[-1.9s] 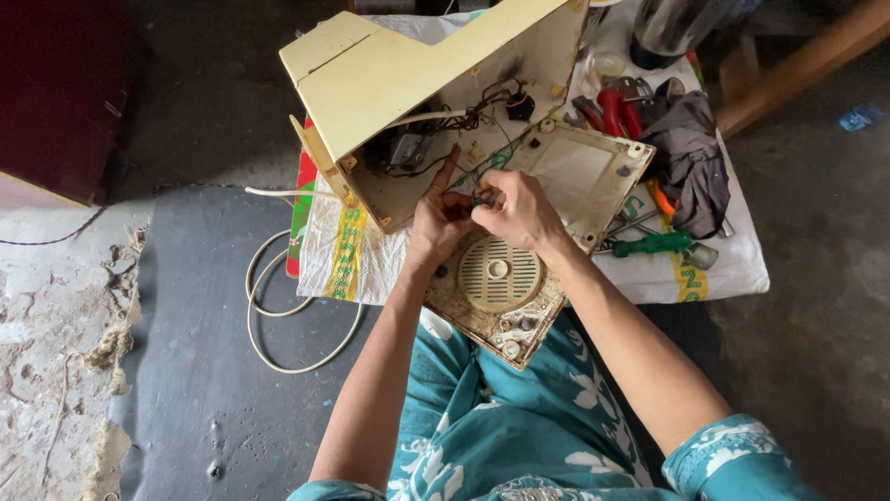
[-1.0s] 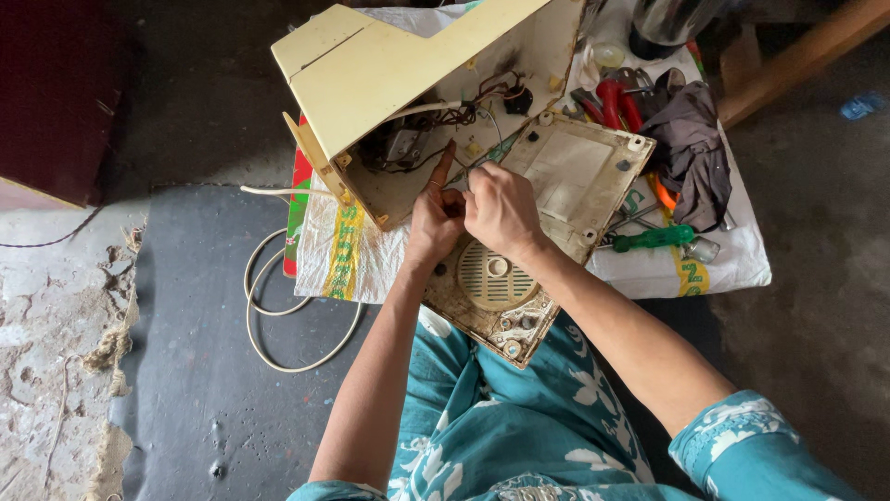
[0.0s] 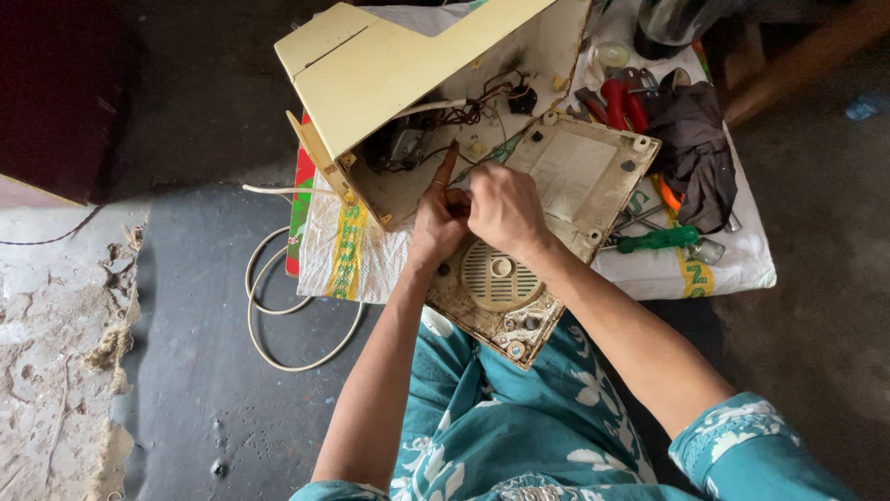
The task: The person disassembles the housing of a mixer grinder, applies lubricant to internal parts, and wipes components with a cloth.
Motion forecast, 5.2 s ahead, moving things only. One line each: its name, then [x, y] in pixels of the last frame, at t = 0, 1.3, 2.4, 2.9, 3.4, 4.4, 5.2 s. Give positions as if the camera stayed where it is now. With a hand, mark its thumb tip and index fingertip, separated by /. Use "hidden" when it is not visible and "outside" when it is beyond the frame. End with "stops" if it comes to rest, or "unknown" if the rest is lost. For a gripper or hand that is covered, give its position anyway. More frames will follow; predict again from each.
dirty vented base plate: [545, 231] [545, 233] [546, 231] [553, 235] [567, 177] hidden hidden
left hand: [469, 214]/[448, 150] [474, 204]/[449, 152] [499, 219]/[470, 159] [497, 214]/[460, 166] [516, 210]/[478, 176] [491, 199]/[477, 197] [489, 201]/[478, 197]
right hand: [484, 195]/[482, 201] [482, 195]/[487, 204] [482, 159]/[492, 147] [586, 189]/[656, 155] [570, 189]/[624, 100] outside unknown

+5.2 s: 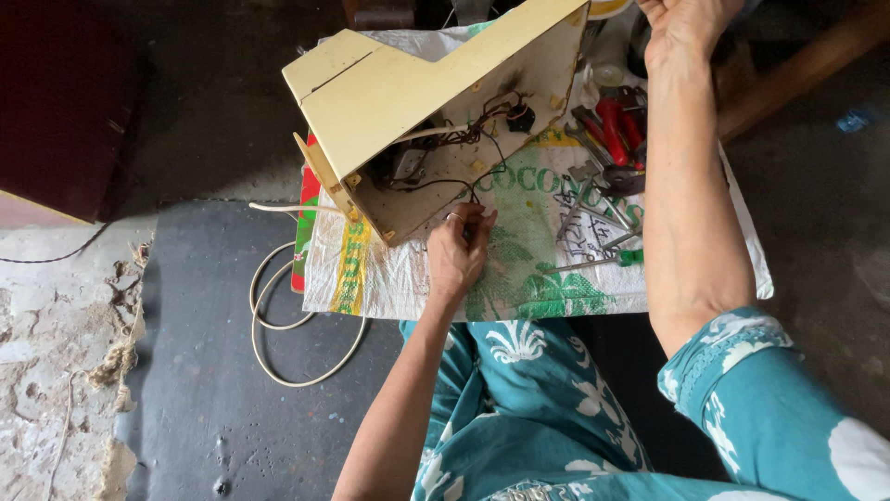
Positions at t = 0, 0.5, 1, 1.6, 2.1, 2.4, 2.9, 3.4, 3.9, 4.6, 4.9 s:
cream mixer grinder housing: [431, 116] [431, 116] [431, 116] [436, 110] [445, 117] [466, 129] [508, 133] [530, 114] [527, 79] [549, 135] [550, 165]
left hand: [491, 215]/[480, 211] [493, 215]/[482, 210] [491, 212]/[480, 207] [392, 207]/[304, 169] [375, 223]/[320, 152] [375, 219]/[338, 159] [393, 192]/[359, 122] [387, 163]/[382, 101] [371, 108]/[380, 77] [366, 151]/[347, 115] [361, 169]/[394, 153]

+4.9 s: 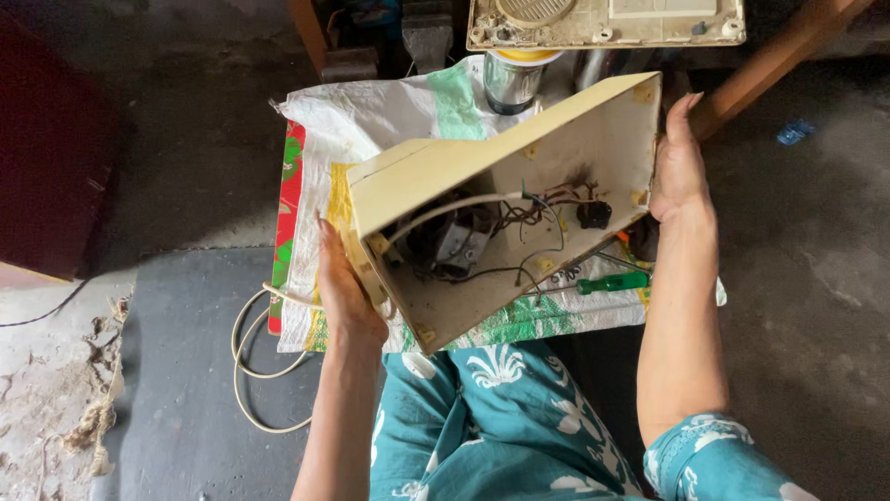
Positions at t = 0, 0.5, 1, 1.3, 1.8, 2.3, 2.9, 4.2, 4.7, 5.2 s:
cream mixer grinder housing: [503, 209] [495, 233] [495, 230] [504, 235] [462, 179] [465, 195] [467, 193] [473, 195] stops
left hand: [324, 224]/[358, 203] [360, 232]/[376, 218] [375, 201]/[385, 191] [404, 179]/[388, 165] [404, 133]/[308, 87] [441, 218]/[347, 187] [451, 247]/[340, 204] [437, 226]/[360, 122] [427, 147]/[436, 120] [422, 159]/[431, 116]
right hand: [696, 102]/[628, 101] [697, 112]/[649, 107] [643, 128]/[625, 114] [687, 135]/[648, 104] [660, 155]/[628, 154] [612, 153]/[605, 146] [614, 155]/[615, 156] [524, 211]/[512, 198] [522, 214]/[514, 199] [555, 208]/[602, 194]

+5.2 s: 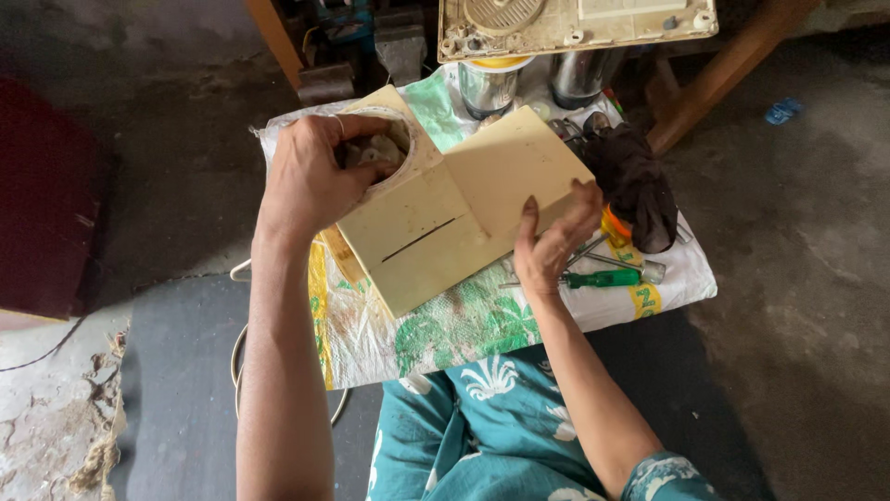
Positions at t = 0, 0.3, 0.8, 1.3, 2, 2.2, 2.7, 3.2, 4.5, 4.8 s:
cream mixer grinder housing: [445, 198] [441, 203] [410, 193] [392, 200] [396, 200] [394, 200] [395, 206] [392, 200] stops
steel T-handle socket wrench: hidden hidden hidden [514, 241] [513, 233] [513, 219] [573, 154] [555, 146] [504, 193] [496, 194]
left hand: [380, 169]/[384, 124] [380, 169]/[375, 136] [330, 170]/[318, 152] [347, 172]/[337, 162] [345, 162]/[340, 153] [345, 162]/[338, 152] [349, 165]/[339, 158] [378, 144]/[353, 143] [499, 242]/[506, 209] [495, 244]/[504, 216]
right hand: [527, 204]/[572, 186] [532, 190]/[580, 174] [531, 155]/[548, 141] [567, 152]/[560, 131] [543, 199]/[531, 195] [527, 210]/[518, 208] [622, 124]/[622, 118] [616, 74]/[615, 65] [552, 183]/[563, 165] [550, 180]/[551, 173]

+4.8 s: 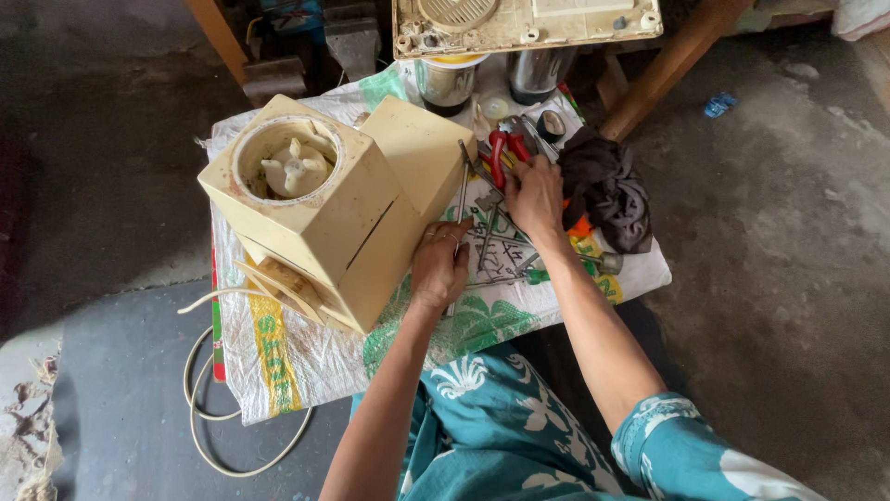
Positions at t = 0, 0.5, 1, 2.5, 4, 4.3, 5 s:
dark brown cloth: [608, 188] [616, 196] [616, 194] [584, 203] stops
steel T-handle socket wrench: [462, 202] [463, 208] [462, 207] [485, 209] [477, 248] stops
steel T-handle socket wrench: hidden [521, 229] [521, 229] [523, 237] [240, 108] [243, 110] [491, 210]
left hand: [462, 249]/[470, 221] [462, 254]/[468, 221] [462, 253]/[468, 222] [506, 235]/[505, 214] [314, 134]/[311, 130] [316, 135]/[309, 131] [476, 205]/[479, 172]
right hand: [514, 183]/[515, 176] [558, 188]/[573, 163] [547, 205]/[573, 166] [523, 195]/[530, 201] [440, 247]/[441, 241] [448, 222]/[449, 216] [531, 165]/[530, 145]

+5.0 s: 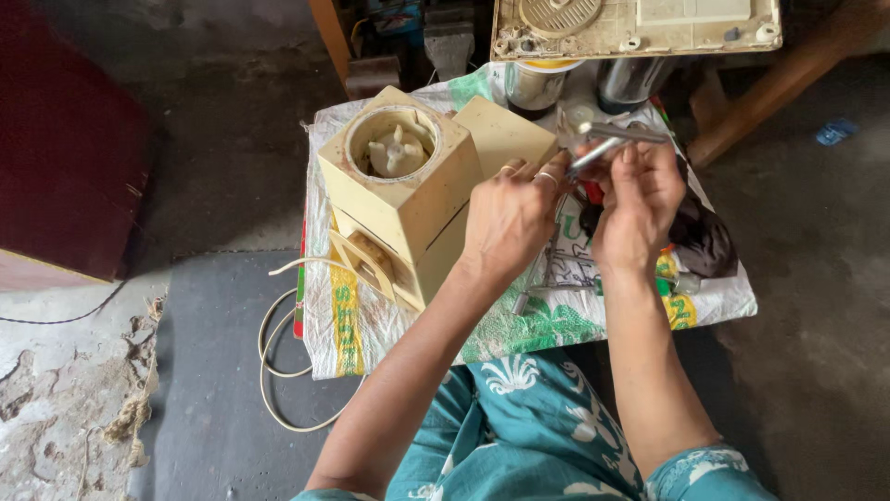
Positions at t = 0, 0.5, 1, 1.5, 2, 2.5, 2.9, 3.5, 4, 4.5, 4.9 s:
steel T-handle socket wrench: [591, 156] [546, 210] stops
green-handled screwdriver: [598, 288] [598, 288] [598, 288] [598, 288] [579, 276] [551, 239] [535, 236] [533, 96] [492, 64] [489, 35] [479, 51]
left hand: [552, 187]/[560, 156] [544, 218]/[544, 205] [539, 225]/[541, 208] [569, 304]/[565, 285] [542, 278]/[543, 269] [520, 230]/[515, 218] [525, 229]/[525, 236] [385, 137]/[390, 110] [398, 160]/[397, 131] [395, 158]/[404, 131] [408, 146]/[399, 130]
right hand: [615, 149]/[616, 132] [588, 203]/[590, 187] [589, 259]/[593, 252] [591, 239]/[594, 231] [562, 245]/[569, 231] [544, 257]/[542, 244] [531, 258]/[525, 242] [553, 110]/[530, 100] [500, 66]/[493, 84] [467, 66]/[488, 76] [488, 75]/[503, 89]

